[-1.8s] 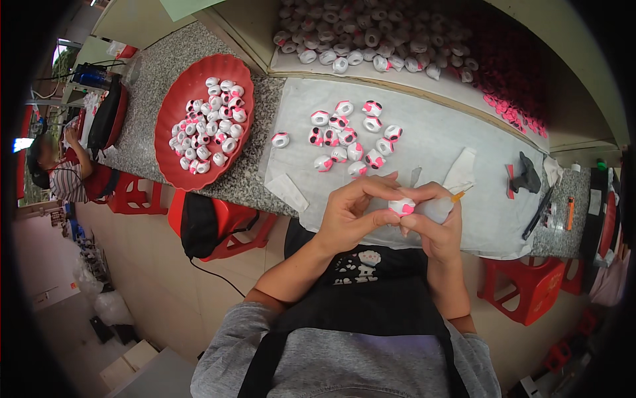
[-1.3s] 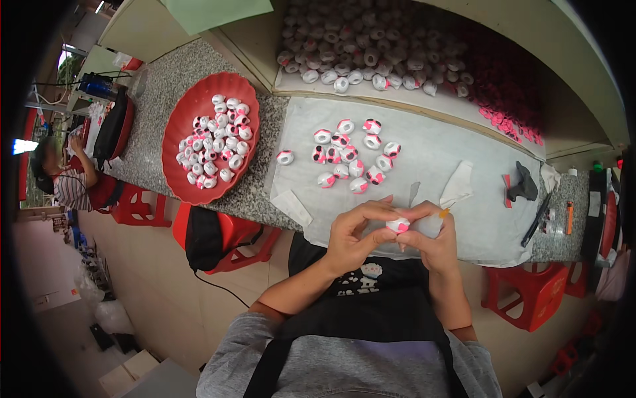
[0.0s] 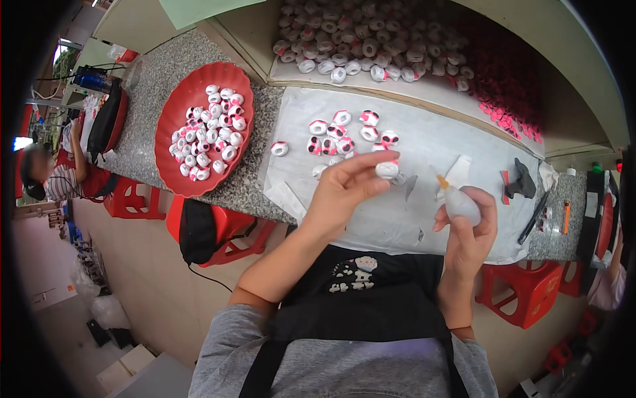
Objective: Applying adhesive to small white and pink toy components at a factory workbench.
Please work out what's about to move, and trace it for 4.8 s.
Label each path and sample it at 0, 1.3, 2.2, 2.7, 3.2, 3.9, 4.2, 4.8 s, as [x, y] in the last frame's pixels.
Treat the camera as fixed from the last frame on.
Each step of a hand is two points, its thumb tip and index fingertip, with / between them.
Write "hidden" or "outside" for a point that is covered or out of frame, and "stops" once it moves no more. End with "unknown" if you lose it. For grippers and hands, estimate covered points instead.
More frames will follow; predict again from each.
glue bottle with orange nozzle: [460, 205] [441, 253] [444, 256] [443, 254] [452, 243] [487, 97] [498, 138] [442, 208]
white and pink toy head: [387, 170] [387, 195] [389, 197] [393, 202] [387, 195] [359, 176] [372, 178] [383, 191]
tiny pink toy sunglasses: hidden hidden hidden hidden hidden hidden [476, 126] [400, 208]
left hand: [383, 178]/[390, 158] [385, 211]/[385, 178] [386, 213]/[387, 181] [392, 220]/[396, 189] [387, 213]/[390, 185] [361, 192]/[353, 158] [370, 194]/[367, 161] [380, 206]/[381, 179]
right hand: [455, 217]/[463, 197] [411, 269]/[456, 245] [418, 269]/[460, 249] [408, 265]/[456, 246] [427, 255]/[467, 235] [484, 102]/[485, 89] [478, 126]/[482, 122] [405, 215]/[414, 205]

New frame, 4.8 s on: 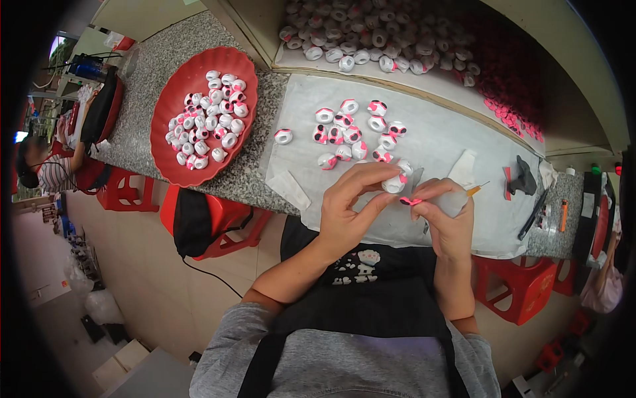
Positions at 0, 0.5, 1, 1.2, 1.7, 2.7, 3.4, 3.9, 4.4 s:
glue bottle with orange nozzle: [452, 202] [450, 203] [444, 208] [442, 212] [442, 210] [452, 201] [473, 211] [464, 200] [487, 221]
white and pink toy head: [394, 183] [406, 196] [408, 206] [410, 211] [410, 208] [377, 124] hidden hidden [381, 103]
white and pink toy head: hidden hidden hidden hidden hidden hidden hidden [398, 100] [392, 182]
left hand: [390, 198]/[392, 171] [402, 209]/[407, 188] [401, 218]/[410, 197] [403, 223]/[408, 205] [400, 219]/[410, 199] [375, 153]/[382, 130] [480, 86]/[495, 72] [401, 106]/[408, 83] [388, 194]/[389, 168]
right hand: [415, 207]/[424, 198] [413, 205]/[425, 192] [409, 223]/[415, 194] [407, 225]/[416, 199] [408, 219]/[413, 195] [429, 203]/[430, 176] [452, 209]/[456, 187] [461, 213]/[465, 175] [482, 229]/[504, 202]

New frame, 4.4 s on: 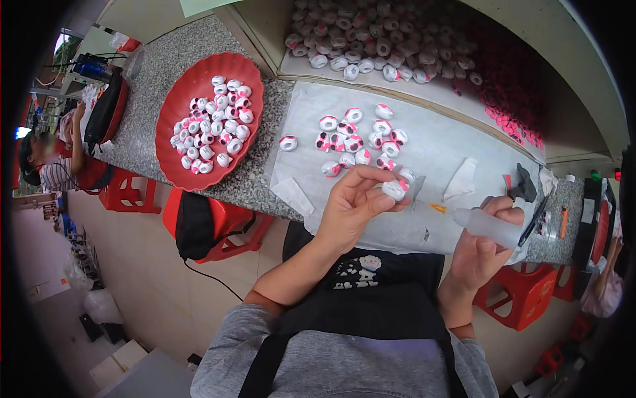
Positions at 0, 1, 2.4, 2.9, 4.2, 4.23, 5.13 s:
glue bottle with orange nozzle: [487, 227] [455, 259] [450, 262] [490, 177] [452, 199] stops
white and pink toy head: [395, 189] [406, 197] [407, 201] [366, 168] [408, 206] [408, 205] [409, 195]
tiny pink toy sunglasses: hidden hidden hidden hidden [416, 194] [415, 194] [402, 203]
left hand: [391, 201]/[391, 176] [400, 213]/[400, 181] [399, 219]/[404, 192] [361, 187]/[354, 155] [403, 216]/[405, 185] [402, 215]/[404, 183] [398, 211]/[402, 187]
right hand: [481, 235]/[503, 209] [427, 276]/[471, 256] [423, 277]/[466, 258] [476, 181]/[493, 166] [420, 193]/[426, 188] [420, 194]/[426, 188] [415, 205]/[422, 198]

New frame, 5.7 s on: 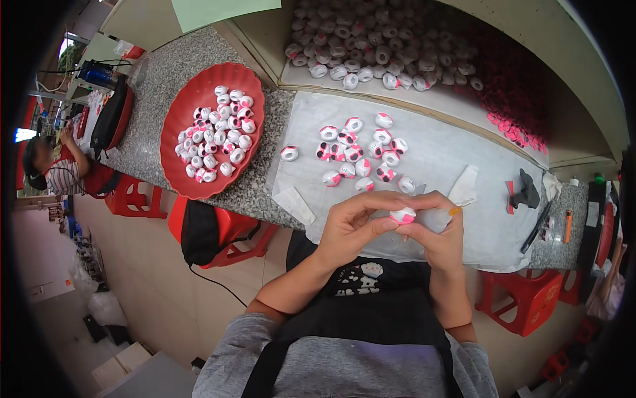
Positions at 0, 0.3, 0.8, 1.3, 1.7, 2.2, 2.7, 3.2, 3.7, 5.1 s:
glue bottle with orange nozzle: [435, 219] [435, 218] [433, 217] [431, 216] [433, 237] [456, 217] [469, 228] [458, 215] [472, 237] [450, 272]
white and pink toy head: [402, 215] [402, 217] [400, 209] [399, 212] [401, 235] [330, 109] [293, 115] stops
white and pink toy head: hidden hidden hidden hidden hidden hidden hidden [423, 126] [386, 194] [400, 208]
left hand: [391, 225]/[397, 205] [391, 228]/[396, 210] [390, 220]/[398, 195] [391, 223]/[396, 200] [396, 246]/[399, 227] [335, 122]/[339, 107] [474, 83]/[474, 58] [428, 136]/[435, 119] [384, 210]/[384, 179] [396, 223]/[397, 194]
right hand: [399, 229]/[408, 206] [399, 230]/[406, 207] [400, 223]/[404, 199] [401, 223]/[402, 198] [403, 245]/[404, 223] [433, 216]/[436, 189] [446, 221]/[450, 201] [455, 226]/[463, 195] [462, 246]/[487, 222] [419, 284]/[463, 267]

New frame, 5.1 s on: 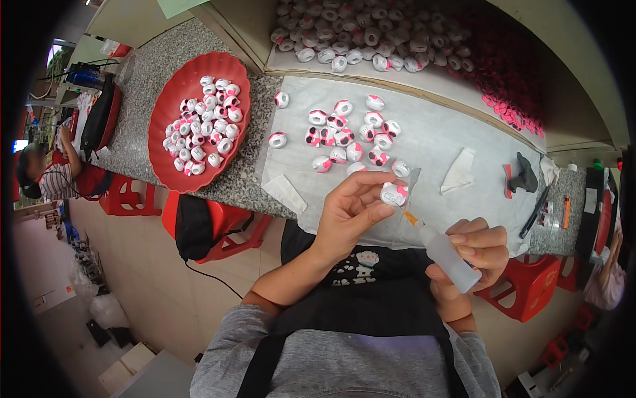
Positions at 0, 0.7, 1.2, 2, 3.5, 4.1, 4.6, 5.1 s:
glue bottle with orange nozzle: [449, 260] [449, 261] [446, 261] [488, 130] [440, 191] [425, 203] [433, 211] [432, 209]
white and pink toy head: [395, 193] [396, 197] [397, 201] [341, 162] [393, 187] [392, 201] [400, 208] [398, 204]
tiny pink toy sunglasses: hidden hidden hidden hidden [393, 193] [395, 208] hidden hidden
right hand: [417, 272]/[463, 254] [422, 274]/[466, 253] [416, 272]/[459, 253] [473, 136]/[484, 120] [406, 195]/[412, 187] [393, 217]/[395, 188] [398, 222]/[405, 197] [403, 215]/[404, 190]

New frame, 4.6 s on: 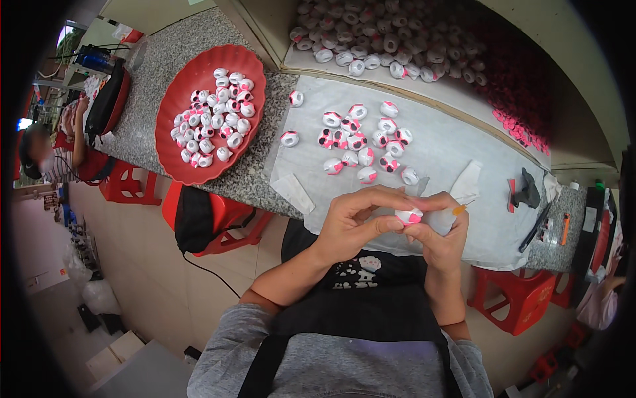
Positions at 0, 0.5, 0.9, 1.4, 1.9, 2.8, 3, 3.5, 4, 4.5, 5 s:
glue bottle with orange nozzle: [440, 220] [439, 217] [439, 228] [458, 208] [469, 223] [458, 200] [481, 217] [454, 265] stops
white and pink toy head: [408, 215] [408, 211] [406, 224] [342, 103] [352, 97] stops
white and pink toy head: hidden hidden hidden hidden hidden [391, 171] [387, 182] [394, 195] [397, 197] [400, 199] [403, 201]
left hand: [397, 226]/[405, 207] [397, 223]/[406, 200] [400, 237]/[407, 213] [342, 112]/[344, 95] [481, 73]/[482, 64] [388, 185]/[391, 167] [385, 197]/[384, 163] [393, 214]/[392, 177] [396, 216]/[394, 180] [397, 217]/[396, 181] [400, 221]/[403, 185]
right hand: [405, 228]/[413, 204] [410, 222]/[413, 198] [409, 234]/[412, 209] [437, 204]/[440, 183] [448, 218]/[453, 200] [456, 214]/[464, 180] [471, 228]/[488, 203] [415, 278]/[469, 260] [416, 277]/[463, 258] [424, 279]/[471, 260] [422, 280]/[469, 260]

